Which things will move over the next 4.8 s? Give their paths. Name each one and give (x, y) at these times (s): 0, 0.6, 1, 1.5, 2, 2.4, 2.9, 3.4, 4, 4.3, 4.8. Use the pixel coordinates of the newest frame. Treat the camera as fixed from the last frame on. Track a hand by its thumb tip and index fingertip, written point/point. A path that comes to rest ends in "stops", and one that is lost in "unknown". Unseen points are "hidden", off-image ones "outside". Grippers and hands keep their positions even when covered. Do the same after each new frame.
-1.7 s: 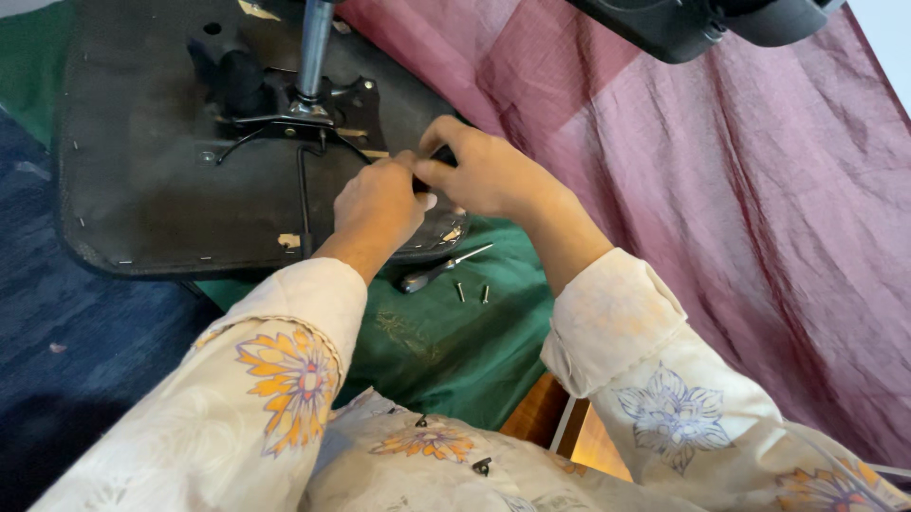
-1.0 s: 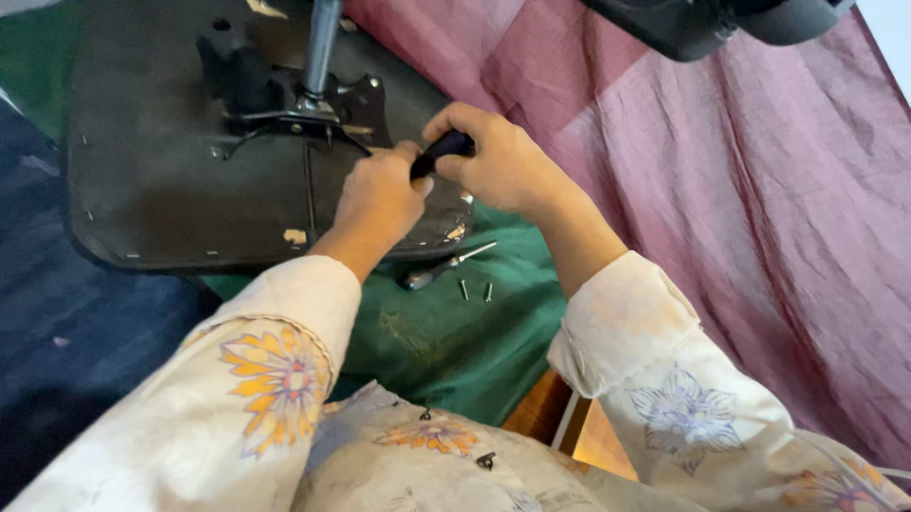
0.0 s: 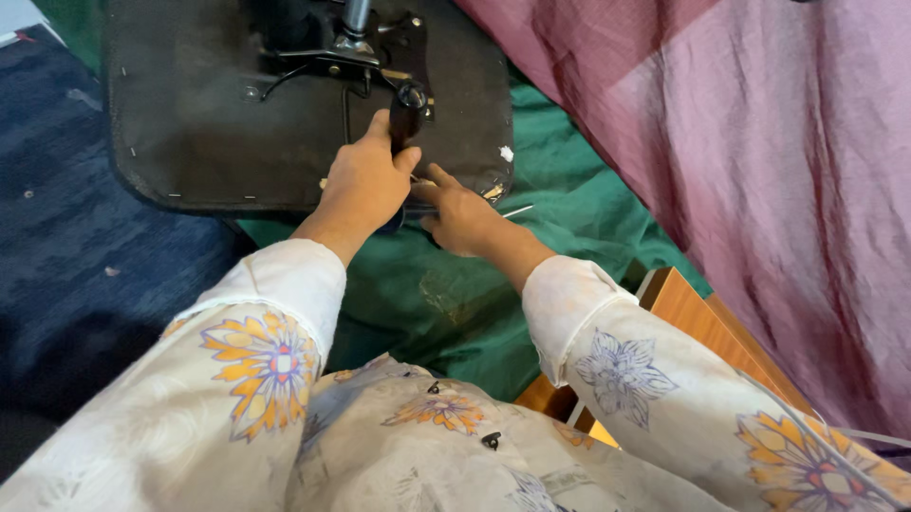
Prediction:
black-handled screwdriver: (404, 125) (401, 126) (397, 131) (394, 126) (394, 128) (402, 137) (413, 150) (426, 161) (463, 179) (489, 195) (507, 197)
small metal bolt: hidden hidden hidden hidden (462, 210) (483, 228) (504, 246) (506, 240) (500, 248) (497, 248) (502, 255)
left hand: (414, 150)/(389, 116) (413, 152)/(392, 128) (410, 155)/(390, 135) (409, 150)/(390, 132) (406, 153)/(387, 138) (410, 158)/(389, 138) (417, 159)/(400, 143) (424, 167)/(411, 147) (445, 181)/(445, 157) (481, 199)/(477, 177) (476, 204)/(482, 175)
right hand: (428, 222)/(411, 186) (426, 226)/(417, 179) (426, 225)/(421, 183) (431, 222)/(422, 193) (453, 216)/(457, 205) (471, 226)/(468, 222) (509, 249)/(508, 235) (515, 248)/(518, 237) (516, 247)/(513, 242) (520, 240)/(519, 228) (497, 206)/(499, 164)

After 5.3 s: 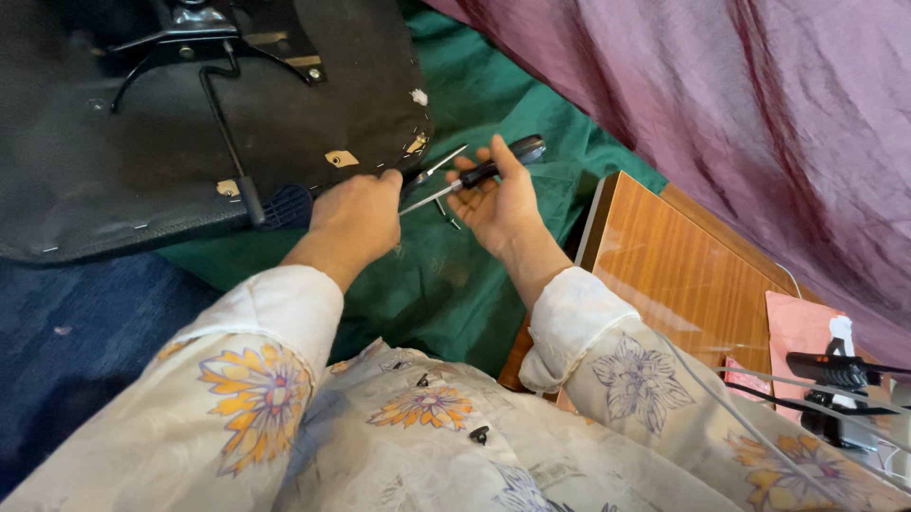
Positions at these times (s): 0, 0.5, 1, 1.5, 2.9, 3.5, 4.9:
black-handled screwdriver: (477, 174) (456, 193) (452, 199) (457, 205) (471, 189) (467, 193) (452, 128)
black office chair: (185, 65) (185, 65) (185, 65) (185, 65) (187, 105) (159, 100) (124, 114)
left hand: (384, 214)/(385, 192) (363, 231)/(348, 204) (347, 256)/(326, 230) (255, 237)/(250, 241) (166, 249)/(156, 258) (127, 254)/(106, 255) (358, 219)/(355, 184)
right hand: (497, 138)/(480, 151) (468, 159)/(453, 173) (460, 153)/(454, 172) (460, 158)/(452, 176) (463, 147)/(460, 159) (449, 158)/(453, 162) (462, 89)/(480, 75)

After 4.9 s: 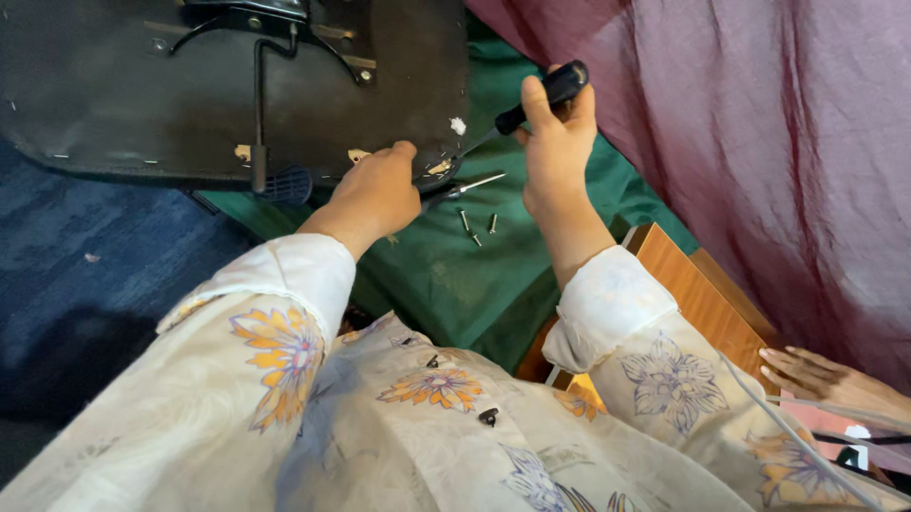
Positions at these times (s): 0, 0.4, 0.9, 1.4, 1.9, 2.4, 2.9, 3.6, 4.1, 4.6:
black-handled screwdriver: (512, 119) (505, 119) (501, 102) (493, 97) (481, 126) (485, 118) (482, 110) stops
left hand: (404, 190)/(407, 158) (414, 187)/(411, 156) (486, 107)/(498, 67) (487, 111)/(489, 84) (456, 135)/(467, 104) (463, 135)/(475, 112) (462, 125)/(473, 111) (475, 140)/(466, 99) (482, 137)/(463, 109) (487, 130)/(468, 110)
right hand: (532, 83)/(548, 76) (511, 94)/(531, 79) (477, 118)/(484, 92) (482, 120)/(478, 89) (475, 98)/(498, 114) (474, 140)/(485, 120) (478, 127)/(493, 106) (469, 124)/(481, 90) (481, 123)/(468, 97) (478, 116)/(468, 103)

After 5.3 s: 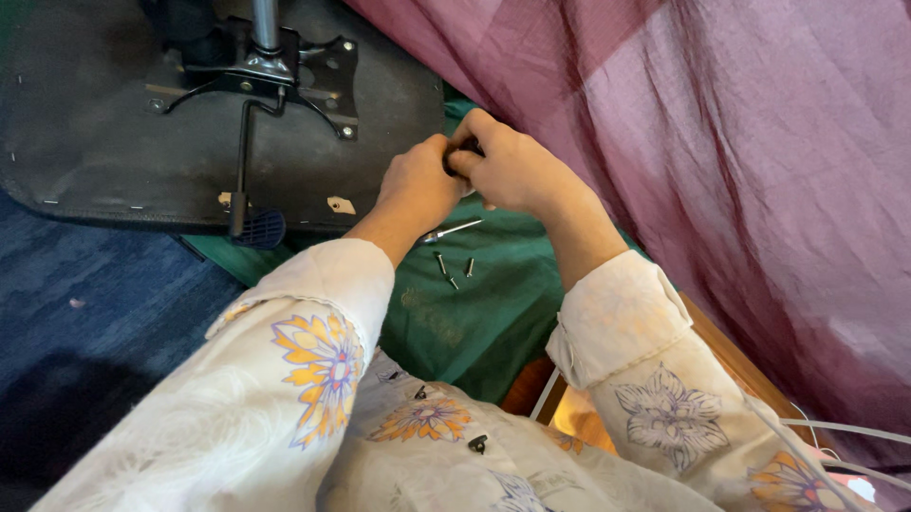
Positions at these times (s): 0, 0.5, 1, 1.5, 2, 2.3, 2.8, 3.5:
black-handled screwdriver: (455, 158) (459, 155) (463, 158) (456, 169) (470, 170) (477, 164) (498, 168) (494, 161)
left hand: (474, 183)/(451, 157) (462, 185)/(446, 163) (462, 191)/(445, 163) (469, 192)/(454, 169) (477, 192)/(461, 172) (486, 183)/(465, 171) (492, 193)/(482, 169) (494, 188)/(487, 166)
right hand: (453, 159)/(458, 149) (445, 166)/(448, 154) (447, 168)/(451, 154) (454, 149)/(486, 137) (466, 156)/(486, 162) (464, 141)/(484, 144) (495, 175)/(486, 165) (502, 149)/(508, 144)

